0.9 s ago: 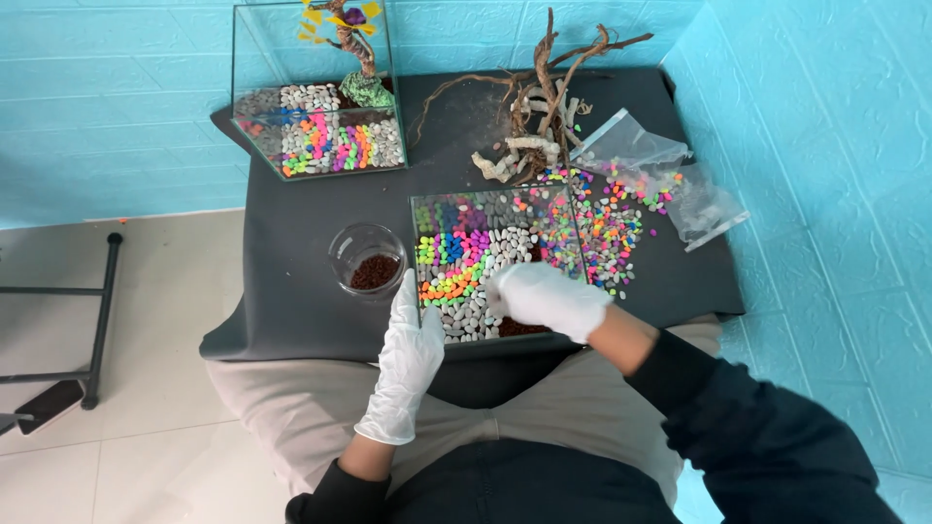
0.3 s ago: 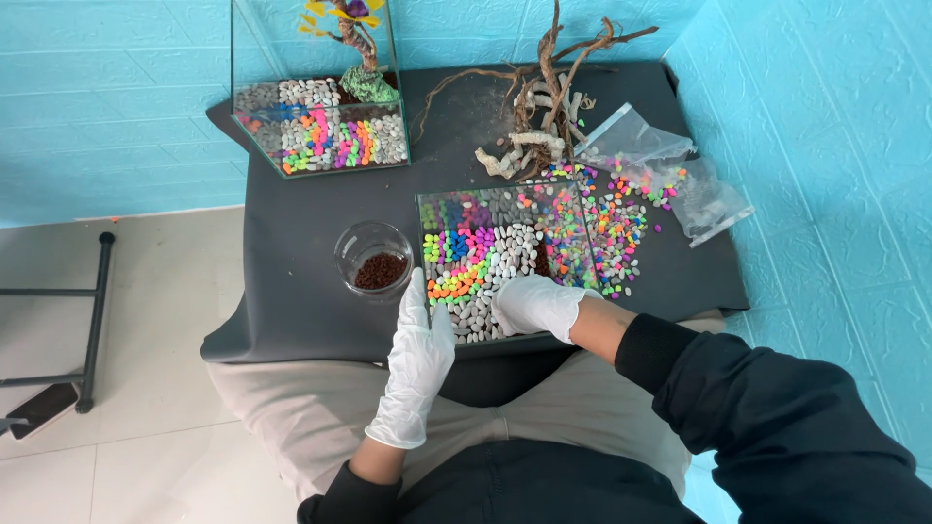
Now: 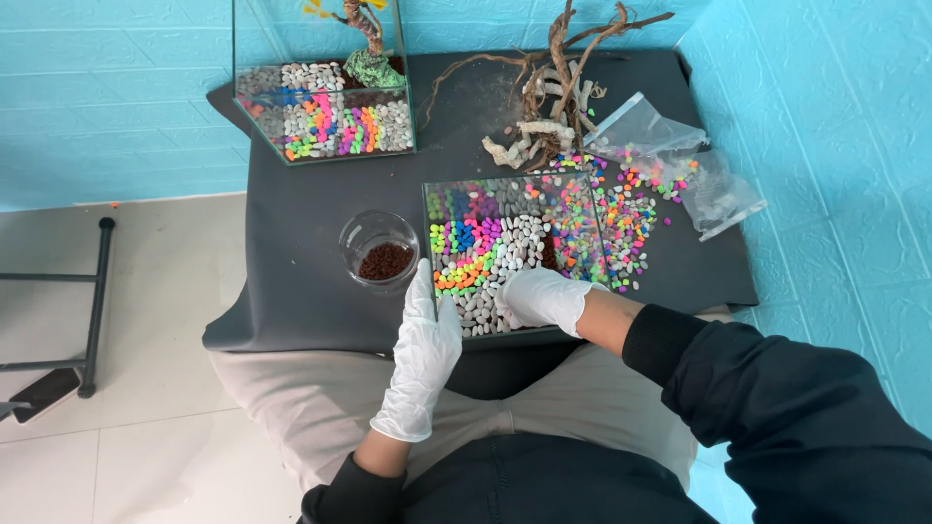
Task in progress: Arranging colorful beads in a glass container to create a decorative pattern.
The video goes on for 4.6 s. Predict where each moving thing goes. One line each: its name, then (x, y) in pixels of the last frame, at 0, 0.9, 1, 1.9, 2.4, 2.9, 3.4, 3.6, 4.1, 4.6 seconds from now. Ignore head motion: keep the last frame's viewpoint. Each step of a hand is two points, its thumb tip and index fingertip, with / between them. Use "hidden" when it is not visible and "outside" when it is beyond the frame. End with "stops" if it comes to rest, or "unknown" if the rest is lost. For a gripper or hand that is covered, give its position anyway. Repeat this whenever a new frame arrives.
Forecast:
small white pebble: hidden hidden hidden (615, 257) (588, 228) (618, 189) (507, 285) (504, 284) (501, 278) hidden
right hand: (516, 338)/(529, 330) (622, 250)/(624, 244) (626, 266)/(624, 259) (608, 258)/(614, 258) (588, 237)/(588, 228) (622, 198)/(618, 183) (518, 312)/(526, 309) (513, 313)/(519, 312) (507, 311)/(515, 305) (607, 211)/(604, 198)

